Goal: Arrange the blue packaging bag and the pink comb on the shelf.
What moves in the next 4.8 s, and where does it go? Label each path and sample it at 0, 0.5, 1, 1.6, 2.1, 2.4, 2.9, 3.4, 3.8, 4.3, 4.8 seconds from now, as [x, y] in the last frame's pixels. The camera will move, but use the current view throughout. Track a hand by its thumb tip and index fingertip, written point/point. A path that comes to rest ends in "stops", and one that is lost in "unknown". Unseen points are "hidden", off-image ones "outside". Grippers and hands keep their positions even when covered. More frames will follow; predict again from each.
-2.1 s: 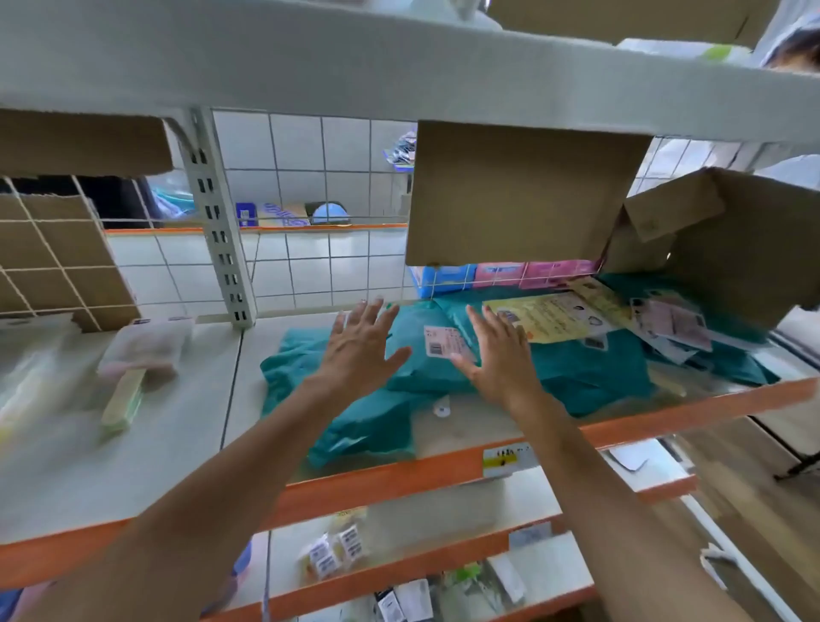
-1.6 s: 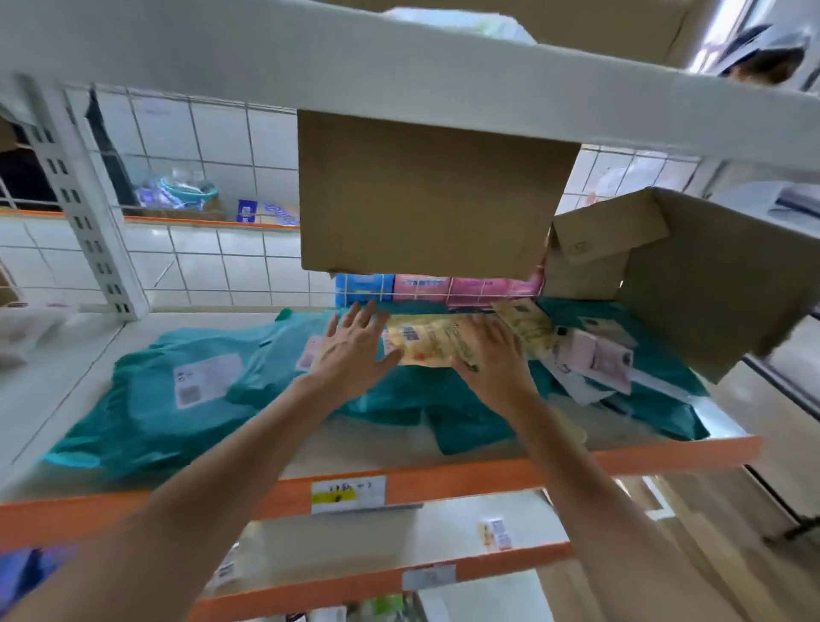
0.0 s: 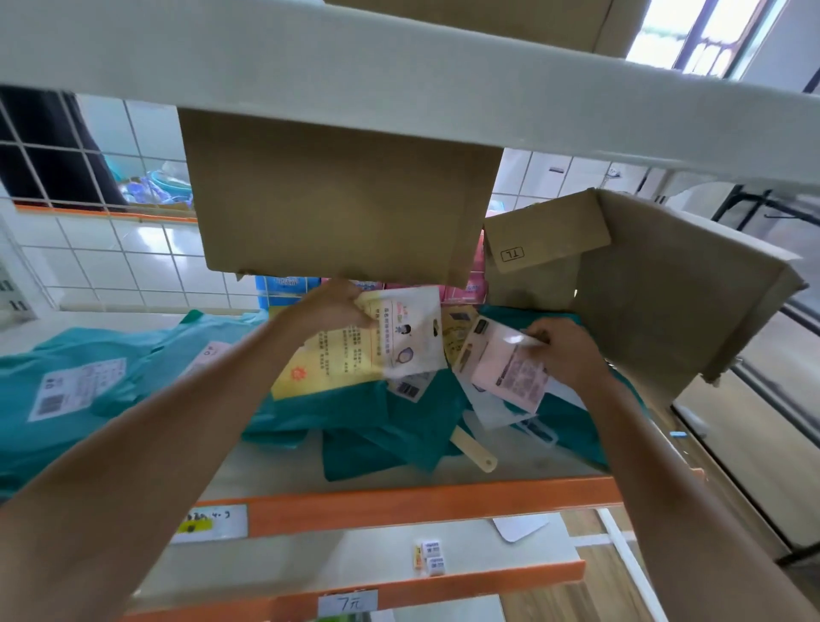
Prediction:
yellow and white packaging bag: [361, 342] [269, 328] outside outside outside outside outside outside outside outside outside
pink packaged comb with pale blue handle: [507, 365] [416, 349] [178, 352] outside outside outside outside stops
left hand: [377, 325]/[365, 321] [283, 312]/[282, 290] outside outside outside outside outside outside outside outside outside
right hand: [525, 347]/[523, 347] [427, 335]/[437, 331] [204, 330]/[211, 319] outside outside outside outside outside outside outside outside

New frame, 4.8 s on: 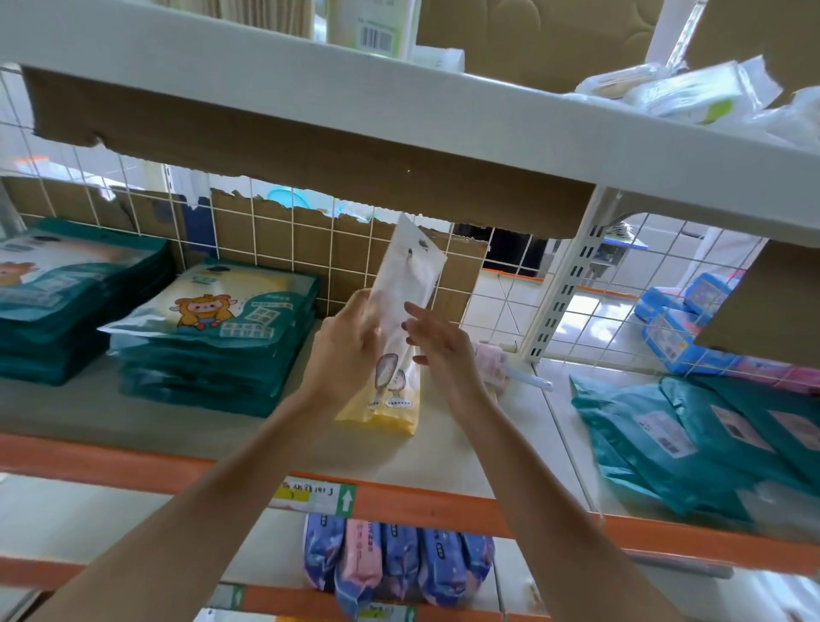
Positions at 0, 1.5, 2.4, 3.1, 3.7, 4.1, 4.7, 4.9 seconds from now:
yellow and white packaging bag: [395, 321] [377, 370] [381, 370] [362, 368] stops
pink packaged comb with pale blue handle: [492, 365] [492, 365] [492, 365] [492, 365] [492, 365] [485, 362] [523, 328] [512, 326]
left hand: [378, 316]/[383, 295] [381, 413]/[348, 342] [379, 413]/[351, 346] [489, 440]/[484, 389] [505, 436]/[466, 389] [502, 437]/[466, 389] [517, 368]/[484, 348] [507, 354]/[497, 338]
right hand: [410, 323]/[407, 304] [425, 417]/[438, 378] [429, 417]/[441, 376] [536, 413]/[545, 384] [533, 390]/[541, 358] [524, 381]/[524, 375] [546, 381]/[530, 389] [527, 389]/[516, 393]

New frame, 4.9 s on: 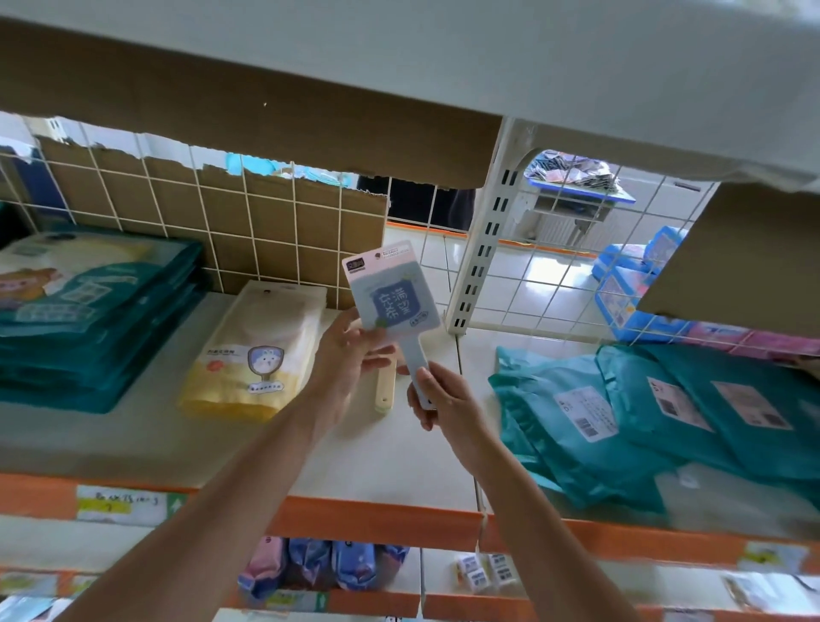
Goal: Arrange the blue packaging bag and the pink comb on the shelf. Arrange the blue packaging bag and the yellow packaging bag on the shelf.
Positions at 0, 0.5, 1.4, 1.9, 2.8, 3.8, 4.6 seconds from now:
pink packaged comb with pale blue handle: [393, 298] [383, 320] [388, 330] [392, 335] [393, 335] [374, 327] [374, 327]
left hand: [393, 331]/[384, 311] [368, 331]/[347, 307] [367, 335]/[356, 317] [369, 336]/[364, 319] [397, 348]/[367, 309] [586, 406]/[575, 356] [705, 421]/[689, 372]
right hand: [416, 370]/[400, 377] [429, 392]/[437, 359] [428, 390]/[437, 363] [428, 390]/[437, 364] [429, 389]/[441, 356] [639, 441]/[656, 397] [770, 449]/[777, 409]

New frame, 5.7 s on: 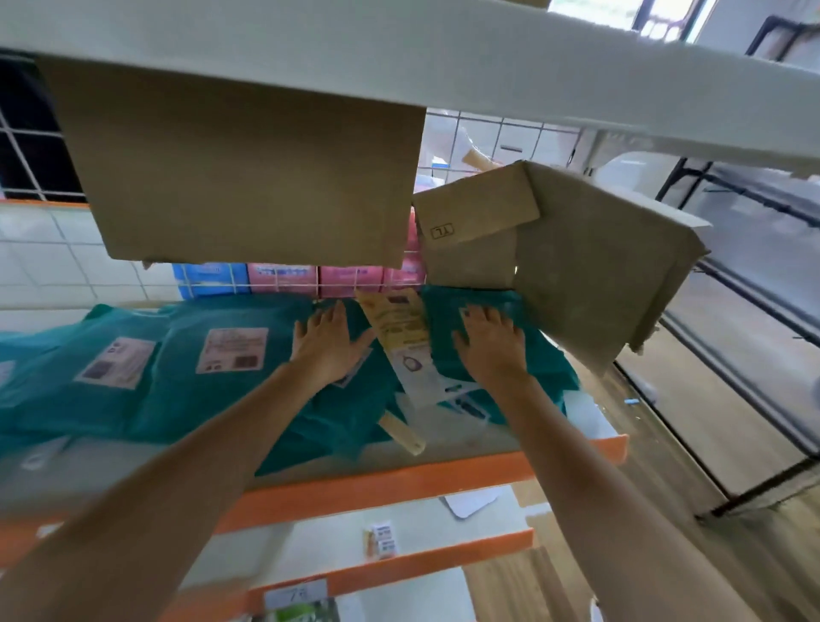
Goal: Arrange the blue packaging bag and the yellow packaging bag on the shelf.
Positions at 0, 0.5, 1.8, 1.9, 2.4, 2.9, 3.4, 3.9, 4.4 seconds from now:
yellow and white packaging bag: [405, 344] [410, 345] [242, 336] [224, 336] outside outside outside outside outside
teal-blue cartoon packaging bag: [480, 327] [480, 337] [441, 339] [435, 338] [280, 349] outside outside outside outside
left hand: [374, 325]/[340, 297] [404, 332]/[385, 321] [247, 312]/[242, 299] [229, 311]/[227, 297] outside outside outside outside outside
right hand: [455, 329]/[474, 303] [497, 331]/[533, 328] [453, 307]/[460, 304] [447, 302]/[456, 300] [269, 291]/[278, 283] outside outside outside outside

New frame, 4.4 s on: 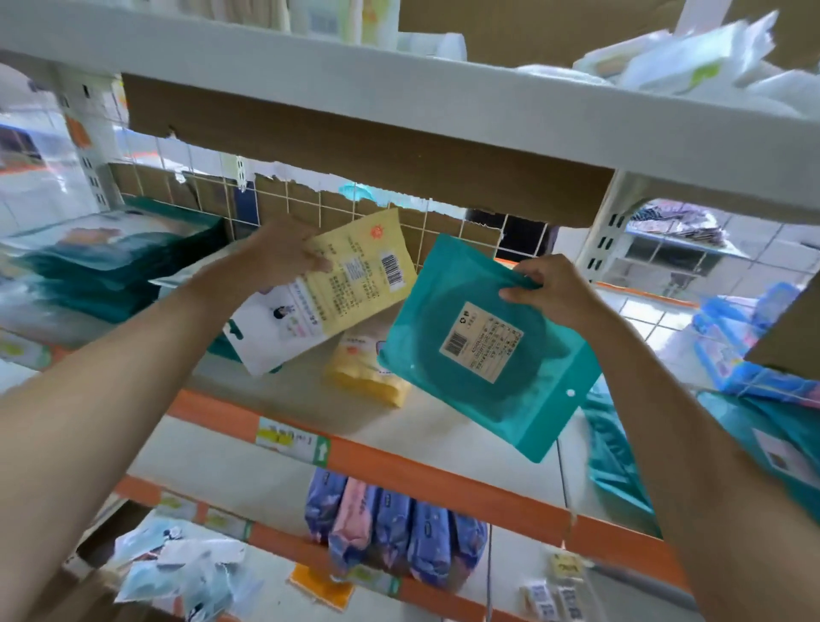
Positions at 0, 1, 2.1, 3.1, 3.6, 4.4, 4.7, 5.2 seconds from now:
yellow and white packaging bag: [323, 291] [346, 332] stops
teal-blue cartoon packaging bag: [487, 346] [465, 326] [181, 293] [168, 236] [125, 196] [138, 225] [155, 242] [116, 286]
left hand: [331, 263]/[324, 263] [372, 270]/[369, 242] [133, 236]/[157, 195] [126, 189]/[145, 181] [58, 220]/[131, 217] [63, 244]/[106, 236] [70, 235]/[56, 202] [100, 244]/[113, 214]
right hand: [497, 294]/[501, 289] [471, 272]/[467, 268] [188, 234]/[200, 230] [168, 250]/[178, 236] [148, 190]/[140, 183] [135, 263]/[167, 246] [156, 268]/[182, 251] [119, 291]/[165, 283]

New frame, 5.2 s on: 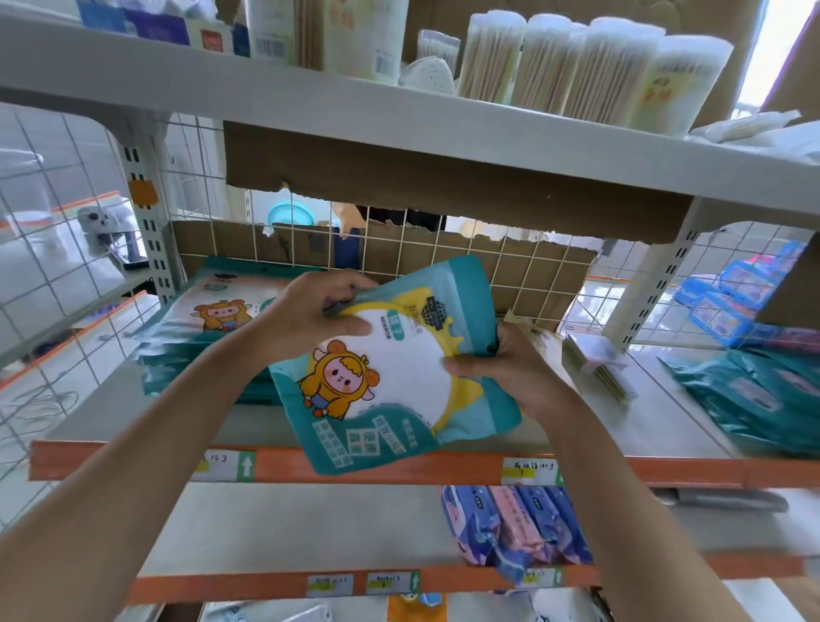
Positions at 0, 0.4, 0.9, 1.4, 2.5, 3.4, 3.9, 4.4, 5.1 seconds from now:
yellow and white packaging bag: [541, 346] [541, 346] [541, 346] [541, 346] [541, 346] [541, 346] [541, 346] [534, 357] [612, 345]
teal-blue cartoon packaging bag: [391, 365] [387, 307] [412, 311] [411, 311] [411, 322] [401, 322] stops
left hand: [371, 326]/[384, 292] [341, 289]/[326, 273] [370, 293]/[365, 290] [379, 295]/[371, 295] [371, 303]/[369, 292] [482, 340]/[473, 302] [553, 365]/[543, 326] [538, 396]/[550, 369] [626, 269]/[611, 269]
right hand: [441, 370]/[448, 352] [455, 356]/[454, 340] [463, 356]/[466, 333] [463, 336]/[468, 323] [464, 343]/[472, 332] [527, 384]/[542, 342] [592, 389]/[599, 346] [612, 403]/[607, 364] [626, 364]/[619, 353]

